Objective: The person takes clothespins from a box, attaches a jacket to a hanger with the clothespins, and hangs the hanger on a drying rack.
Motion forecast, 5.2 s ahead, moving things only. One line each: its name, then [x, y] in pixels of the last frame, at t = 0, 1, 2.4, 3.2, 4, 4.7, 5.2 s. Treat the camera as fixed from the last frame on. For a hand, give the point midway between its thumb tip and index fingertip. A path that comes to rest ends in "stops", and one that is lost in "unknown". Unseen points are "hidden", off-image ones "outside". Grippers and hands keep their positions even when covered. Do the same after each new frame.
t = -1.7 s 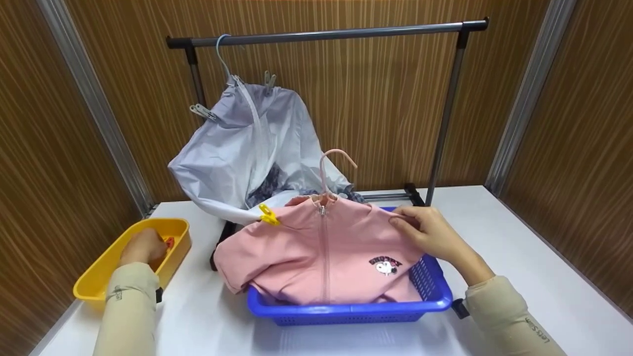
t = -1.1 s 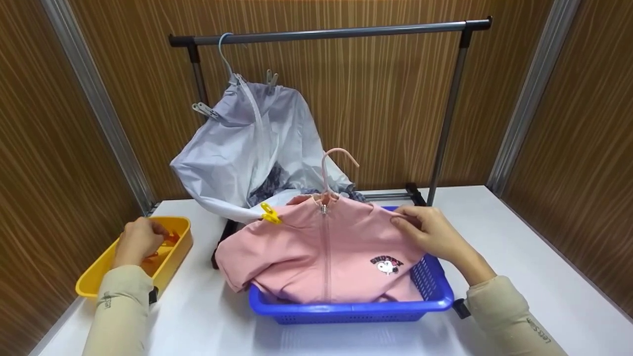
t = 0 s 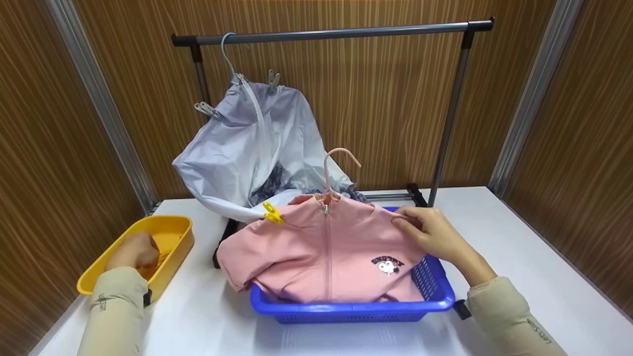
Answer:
yellow clothespin: [164, 239] [158, 230] [210, 229] [227, 235] [273, 225] [315, 216] [335, 209]
left hand: [160, 255] [168, 232] [213, 233] [224, 235] [269, 221] [310, 213] [333, 207]

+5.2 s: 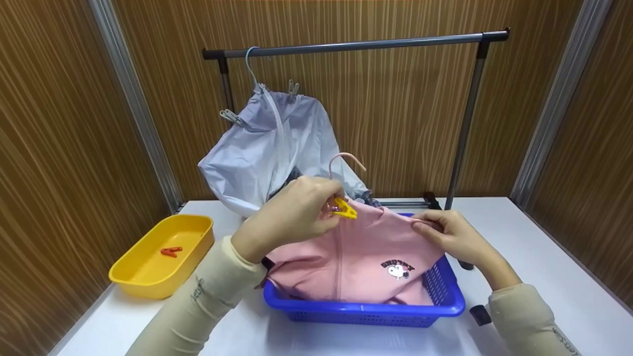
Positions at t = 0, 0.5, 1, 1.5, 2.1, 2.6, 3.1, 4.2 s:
yellow clothespin: [344, 210] [362, 208] [374, 207] [378, 210] [383, 213] hidden hidden [383, 210]
left hand: [342, 208] [364, 208] [374, 206] [377, 206] [376, 207] [384, 208] [382, 206] [377, 198]

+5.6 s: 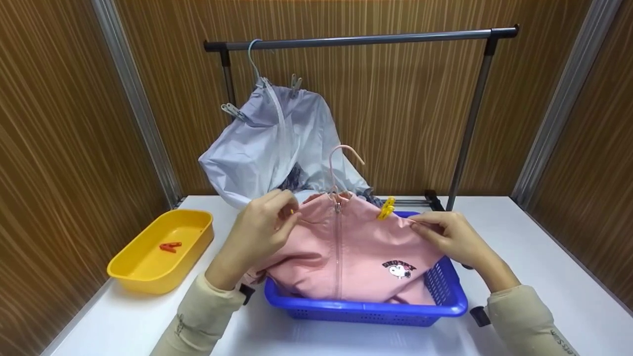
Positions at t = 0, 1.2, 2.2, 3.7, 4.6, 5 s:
pink zip jacket: [340, 250] [339, 250] [338, 238] [328, 221] stops
pink hanger: [332, 179] [333, 179] [334, 155] [305, 131] [309, 136] [311, 137]
yellow clothespin: [387, 209] [386, 208] [387, 182] [355, 143] [359, 149] [360, 152]
yellow clothespin: hidden [286, 208] [283, 183] [264, 168] [268, 171] [270, 172]
left hand: [303, 211] [280, 224] [270, 204] [256, 192] [260, 195] [261, 197]
right hand: [413, 224] [413, 224] [421, 204] [398, 282] [396, 282] [399, 278]

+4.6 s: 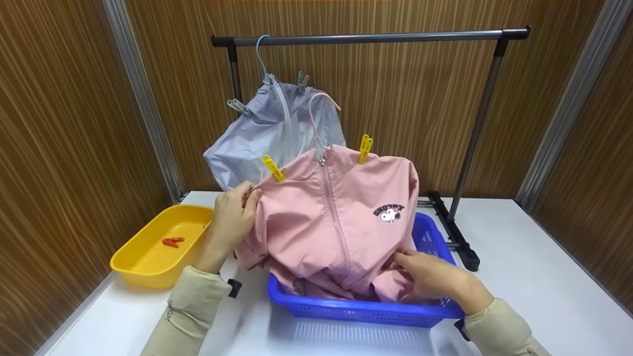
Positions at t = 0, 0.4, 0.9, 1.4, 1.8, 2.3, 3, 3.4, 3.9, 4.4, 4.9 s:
pink zip jacket: [334, 223] [335, 224] [336, 225] [336, 226] [336, 225] [332, 220] [328, 212] [327, 209] [325, 213] [324, 204] [324, 197]
pink hanger: [315, 133] [317, 135] [319, 137] [320, 138] [321, 138] [317, 132] [309, 118] [311, 112] [317, 119] [311, 107] [306, 95]
yellow clothespin: [365, 148] [366, 151] [368, 155] [368, 155] [368, 156] [364, 149] [354, 133] [353, 127] [351, 138] [345, 123] [340, 110]
yellow clothespin: [273, 168] [276, 170] [279, 172] [279, 172] [279, 173] [275, 167] [269, 153] [269, 143] [274, 147] [269, 138] [266, 129]
left hand: [264, 193] [266, 194] [266, 196] [266, 197] [266, 196] [265, 190] [259, 178] [258, 169] [262, 164] [260, 158] [258, 149]
right hand: [398, 283] [402, 279] [398, 279] [401, 282] [401, 283] [406, 268] [408, 239] [412, 226] [414, 219] [418, 199] [417, 178]

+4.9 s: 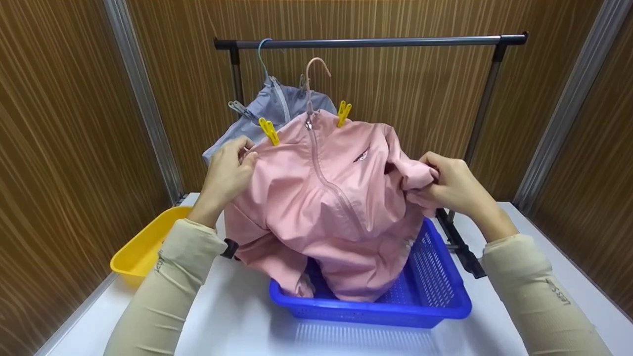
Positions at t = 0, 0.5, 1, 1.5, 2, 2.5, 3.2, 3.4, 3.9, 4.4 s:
pink zip jacket: [326, 201] [325, 200] [325, 203] [325, 204] [325, 200] [323, 192] [320, 190] [319, 191] [318, 187] hidden
pink hanger: [309, 98] [310, 99] [312, 102] [314, 101] [314, 94] [308, 77] [307, 69] [307, 69] [295, 66] hidden
yellow clothespin: [343, 114] [340, 112] [339, 116] [340, 116] [342, 109] [339, 93] [337, 85] [337, 85] [328, 80] hidden
yellow clothespin: [269, 132] [273, 130] [275, 132] [277, 131] [276, 125] [272, 113] [272, 105] [272, 105] [264, 101] hidden
left hand: [261, 152] [264, 151] [266, 152] [269, 151] [269, 144] [266, 134] [268, 127] [267, 126] [260, 123] unknown
right hand: [418, 181] [414, 180] [412, 189] [414, 196] [416, 191] [424, 171] [405, 194] [397, 210] [381, 247] unknown

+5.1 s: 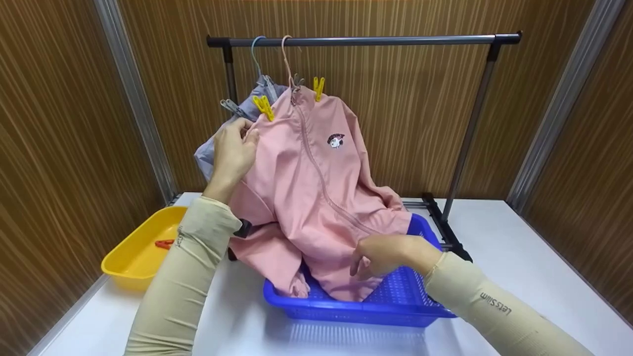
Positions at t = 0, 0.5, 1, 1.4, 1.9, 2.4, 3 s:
left hand: [262, 129] [255, 137] [253, 163] [254, 183] [252, 221] stops
right hand: [361, 276] [363, 277] [369, 276] [373, 269] [375, 268] [375, 263] [372, 208]

